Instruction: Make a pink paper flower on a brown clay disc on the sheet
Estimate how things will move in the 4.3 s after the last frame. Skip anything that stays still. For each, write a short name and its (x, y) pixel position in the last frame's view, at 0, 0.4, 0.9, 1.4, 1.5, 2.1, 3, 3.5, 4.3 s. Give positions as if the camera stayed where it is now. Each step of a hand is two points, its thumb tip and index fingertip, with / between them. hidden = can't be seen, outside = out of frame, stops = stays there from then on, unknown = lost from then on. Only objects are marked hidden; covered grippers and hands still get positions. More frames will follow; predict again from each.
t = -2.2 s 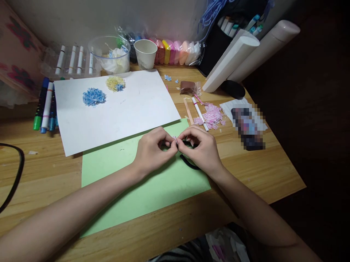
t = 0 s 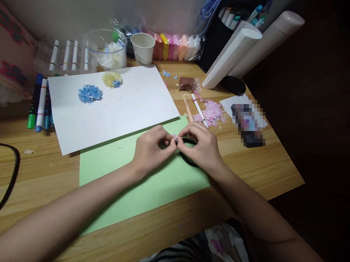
small pink paper petal cutout: hidden hidden hidden hidden hidden (186, 125) hidden hidden (173, 129)
left hand: (174, 140)/(173, 145) (172, 137)/(169, 142) (173, 139)/(171, 144) (172, 138)/(171, 142) (172, 136)/(170, 140) (169, 133)/(170, 138) (175, 136)/(178, 134) (176, 135)/(178, 136) (178, 139)/(181, 139)
right hand: (181, 137)/(181, 141) (183, 134)/(184, 138) (180, 135)/(180, 139) (181, 134)/(182, 138) (182, 133)/(184, 136) (188, 126)/(190, 128) (181, 135)/(178, 135) (180, 136)/(178, 126) (185, 138)/(181, 136)

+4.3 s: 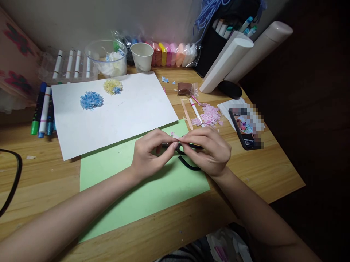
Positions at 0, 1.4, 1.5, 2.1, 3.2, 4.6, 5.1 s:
left hand: (176, 144)/(179, 143) (172, 141)/(172, 142) (171, 140)/(172, 142) (172, 141)/(172, 142) stops
right hand: (183, 142)/(179, 141) (177, 142)/(175, 141) (177, 142)/(175, 141) (177, 143)/(174, 141) (175, 143)/(174, 143) (180, 137)/(179, 139) (179, 139)/(178, 140)

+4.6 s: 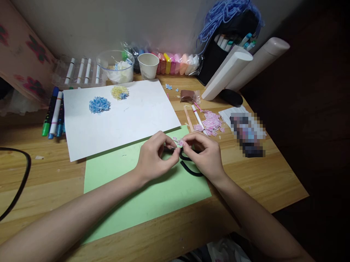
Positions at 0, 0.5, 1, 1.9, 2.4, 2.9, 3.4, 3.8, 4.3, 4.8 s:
small folded pink paper piece: (180, 144) (178, 145) (176, 143) (168, 144) (169, 147) (170, 145) (173, 140) (176, 138) (175, 139) (176, 143)
left hand: (178, 149)/(175, 150) (176, 145)/(175, 150) (175, 144)/(174, 149) (161, 136)/(168, 138) (169, 146)/(167, 147) (170, 146)/(170, 142) (171, 144)/(172, 146) (176, 143)/(179, 146) (175, 142)/(177, 147) (175, 146)/(178, 149)
right hand: (182, 142)/(182, 144) (182, 144)/(181, 145) (185, 135)/(186, 138) (178, 141)/(175, 141) (216, 119)/(218, 112) (184, 137)/(183, 134) (183, 134)/(182, 136) (182, 142)/(179, 142) stops

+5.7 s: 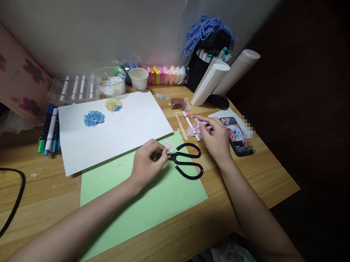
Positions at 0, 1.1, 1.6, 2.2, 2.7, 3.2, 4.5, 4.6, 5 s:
right hand: (201, 125)/(196, 119) (172, 152)/(165, 148) stops

